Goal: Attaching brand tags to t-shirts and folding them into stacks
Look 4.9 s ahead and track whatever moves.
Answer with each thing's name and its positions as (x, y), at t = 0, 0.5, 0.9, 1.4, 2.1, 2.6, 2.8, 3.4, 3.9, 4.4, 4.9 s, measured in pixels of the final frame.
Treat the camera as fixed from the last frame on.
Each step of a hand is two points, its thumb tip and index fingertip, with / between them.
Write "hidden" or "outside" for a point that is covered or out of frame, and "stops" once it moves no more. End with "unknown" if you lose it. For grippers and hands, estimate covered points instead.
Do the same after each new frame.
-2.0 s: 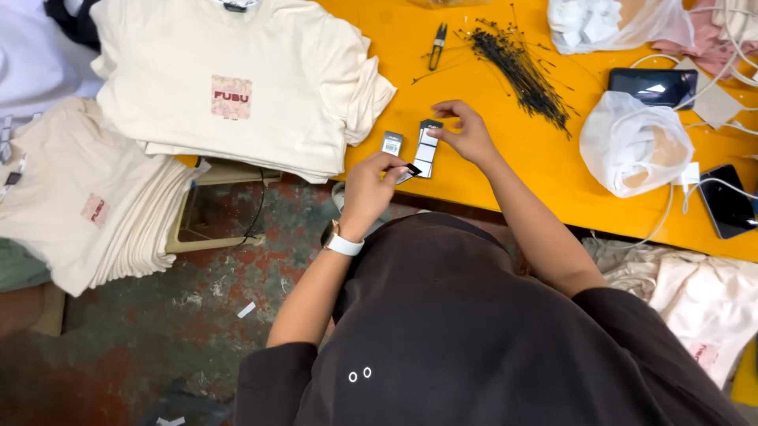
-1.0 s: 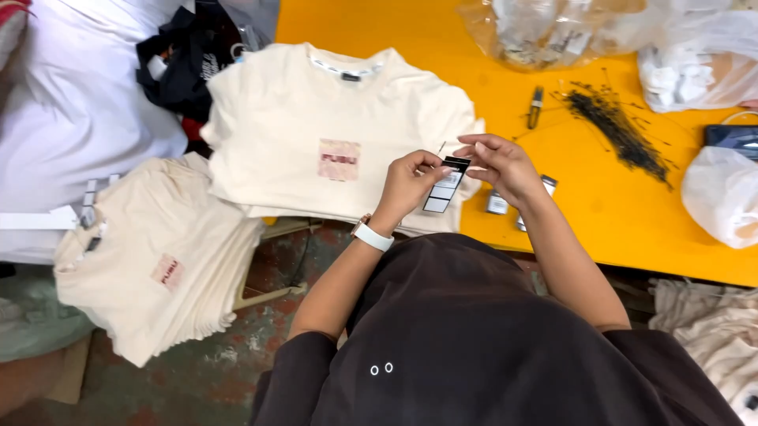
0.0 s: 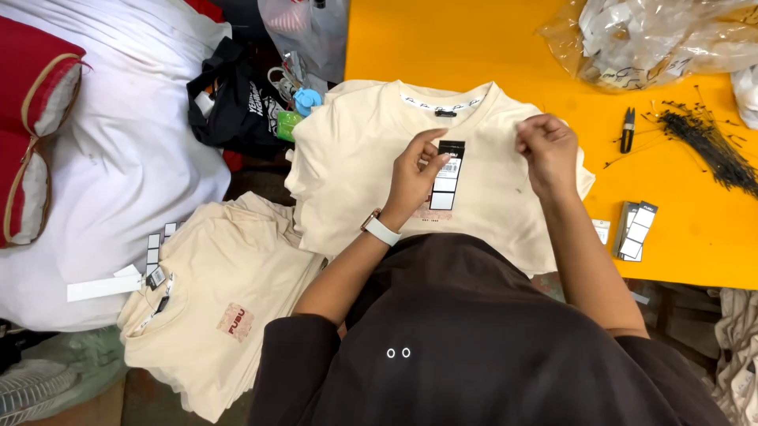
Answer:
long black-and-white hang tag: (447, 176) (445, 177) (446, 176) (404, 171) (452, 181) (452, 181) (452, 181) (450, 174) (447, 174) (445, 161) (444, 160)
small barcode tag: (449, 163) (449, 160) (446, 163) (445, 163) (445, 163) (445, 163) (445, 163) (446, 158) (442, 149) (437, 140) (437, 139)
thin black tag string: (521, 136) (465, 148) (451, 153) (457, 139) (463, 124) (457, 121) (457, 122) hidden hidden (442, 119) (440, 117)
left hand: (446, 155)/(443, 134) (447, 152)/(448, 140) (442, 158)/(447, 146) (451, 170)/(454, 170) (448, 120)/(445, 119) (447, 123)/(446, 122) (444, 122)/(444, 122) (441, 185)/(459, 179) (462, 153)/(464, 148) (438, 122)/(435, 119) (436, 123)/(434, 120)
right hand: (520, 125)/(523, 123) (464, 149)/(465, 151) (457, 152)/(456, 156) (457, 161)/(449, 162) (471, 123)/(469, 114) (460, 120)/(460, 109) (463, 124)/(458, 98) (456, 129)/(454, 111) (433, 105)/(430, 100) (445, 108)/(443, 112) (449, 107)/(444, 114)

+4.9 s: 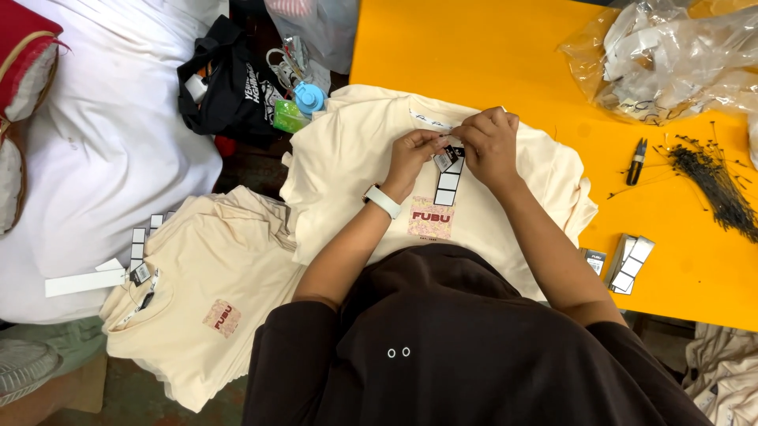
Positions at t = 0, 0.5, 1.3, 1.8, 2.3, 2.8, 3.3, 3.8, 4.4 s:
black thread snips: (636, 162) (636, 162) (587, 157) (411, 101) (430, 118) (425, 111) (420, 116) (435, 125) (419, 72)
thin black tag string: (450, 136) hidden hidden hidden hidden hidden hidden hidden (466, 142)
left hand: (445, 140)/(443, 135) (442, 147)/(443, 146) (457, 164)/(464, 151) (433, 110)/(415, 97) (438, 125)/(423, 119) (433, 117)/(420, 113) (428, 122)/(416, 117) (440, 135)/(432, 123) (417, 83)/(410, 71)
right hand: (460, 129)/(455, 135) (452, 140)/(450, 148) (585, 170)/(584, 172) (441, 134)/(443, 118) (467, 121)/(465, 125) (447, 140)/(447, 126) (443, 135)/(450, 124) (459, 120)/(462, 124) (546, 114)/(536, 148)

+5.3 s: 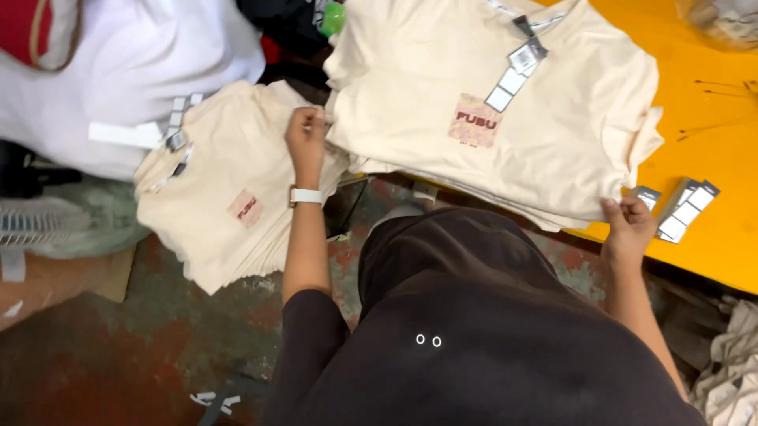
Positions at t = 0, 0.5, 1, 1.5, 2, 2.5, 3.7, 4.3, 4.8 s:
cream FUBU t-shirt: (486, 101) (526, 83) (354, 233) (147, 157) (221, 191) stops
long black-and-white hang tag: (514, 79) (543, 61) hidden hidden hidden hidden hidden hidden hidden
long black-and-white hang tag: (687, 211) (687, 211) (687, 211) (687, 211) (687, 211) (687, 211) (676, 216) (702, 209) (632, 170)
small barcode tag: (647, 199) (647, 199) (647, 199) (647, 199) (647, 199) (647, 199) (625, 198) (662, 194) (633, 152)
left hand: (319, 113)/(321, 115) (283, 112)/(282, 123) (81, 420)/(61, 417) outside (267, 276)/(262, 273) (386, 201)/(379, 203) (637, 195)/(622, 189) (681, 190)/(665, 186) (643, 145)/(634, 128)
right hand: (607, 198)/(617, 205) outside (588, 70)/(601, 59) (271, 42)/(274, 26) (331, 218)/(327, 211) (513, 201)/(520, 191) (678, 204)/(709, 192) (726, 196)/(732, 191) (672, 132)/(676, 132)

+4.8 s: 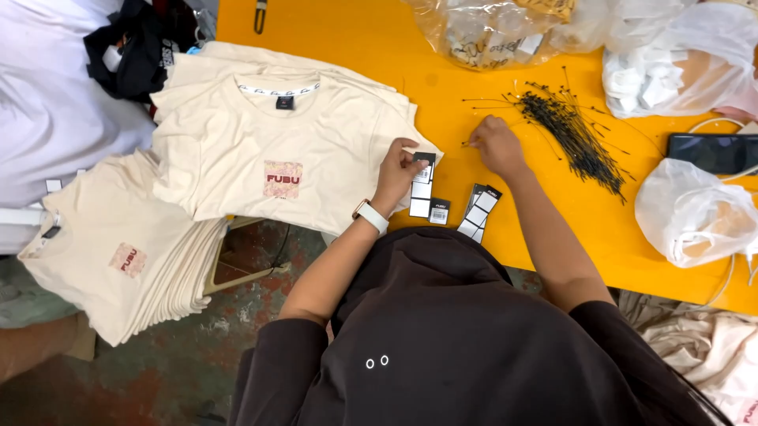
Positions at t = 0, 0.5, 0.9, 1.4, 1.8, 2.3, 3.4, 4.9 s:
long black-and-white hang tag: (422, 186) (405, 215) (347, 205) (244, 199) (225, 180) (249, 170) hidden (279, 161)
small barcode tag: (423, 169) (411, 197) (361, 186) (269, 180) (250, 170) (267, 160) hidden (290, 148)
thin black tag string: (470, 143) (631, 23) (390, 162) (277, 166) (251, 157) (263, 150) (274, 135) hidden
left hand: (425, 162)/(416, 149) (416, 193)/(409, 183) (359, 180)/(354, 169) (267, 173)/(263, 162) (246, 163)/(243, 151) (262, 156)/(264, 143) (266, 146)/(268, 134) (290, 124)/(288, 109)
right hand: (471, 143)/(475, 143) (631, 23)/(637, 26) (395, 161)/(391, 158) (280, 173)/(282, 174) (255, 164)/(256, 166) (265, 150)/(266, 152) (277, 138)/(282, 131) (324, 101)/(321, 93)

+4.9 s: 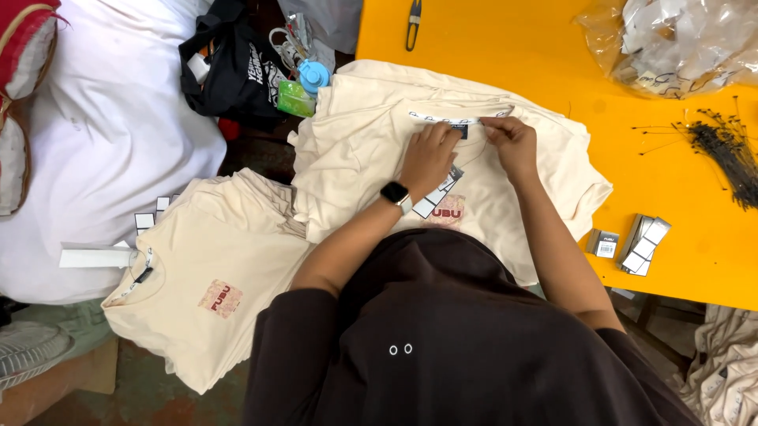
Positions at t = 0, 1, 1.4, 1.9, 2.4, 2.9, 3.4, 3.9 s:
long black-and-white hang tag: (436, 193) (440, 192) (440, 192) (449, 188) (448, 180) (447, 172) (449, 168) (446, 174)
small barcode tag: (448, 179) (451, 178) (451, 178) (465, 166) (460, 162) (455, 157) (457, 155) (450, 162)
thin black tag string: hidden (469, 134) (470, 130) hidden hidden hidden (452, 129) (444, 141)
left hand: (452, 153)/(458, 138) (457, 132)/(457, 136) (457, 136)/(456, 135) (462, 183)/(461, 186) (464, 175)/(462, 185) (452, 137)/(451, 135) (445, 132)/(448, 132) (440, 145)/(443, 146)
right hand: (486, 126)/(485, 118) (477, 133)/(478, 119) (474, 136)/(470, 111) (464, 142)/(462, 121) (442, 131)/(447, 117) (447, 119)/(442, 112) (452, 122)/(452, 123) (439, 136)/(440, 136)

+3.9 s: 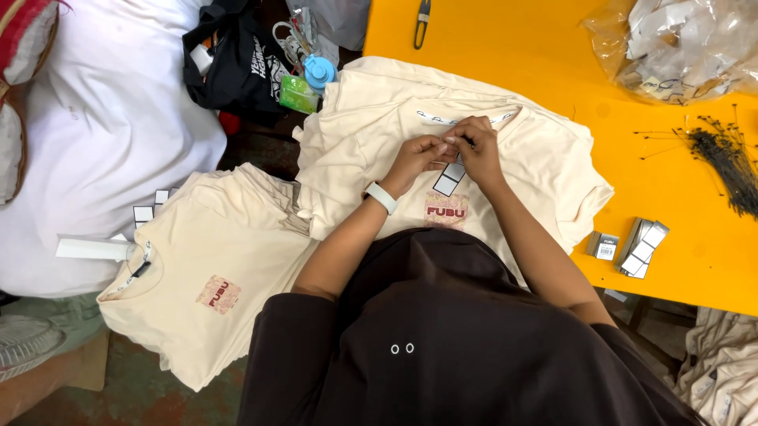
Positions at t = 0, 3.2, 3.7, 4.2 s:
right hand: (445, 137)/(447, 137) outside outside outside

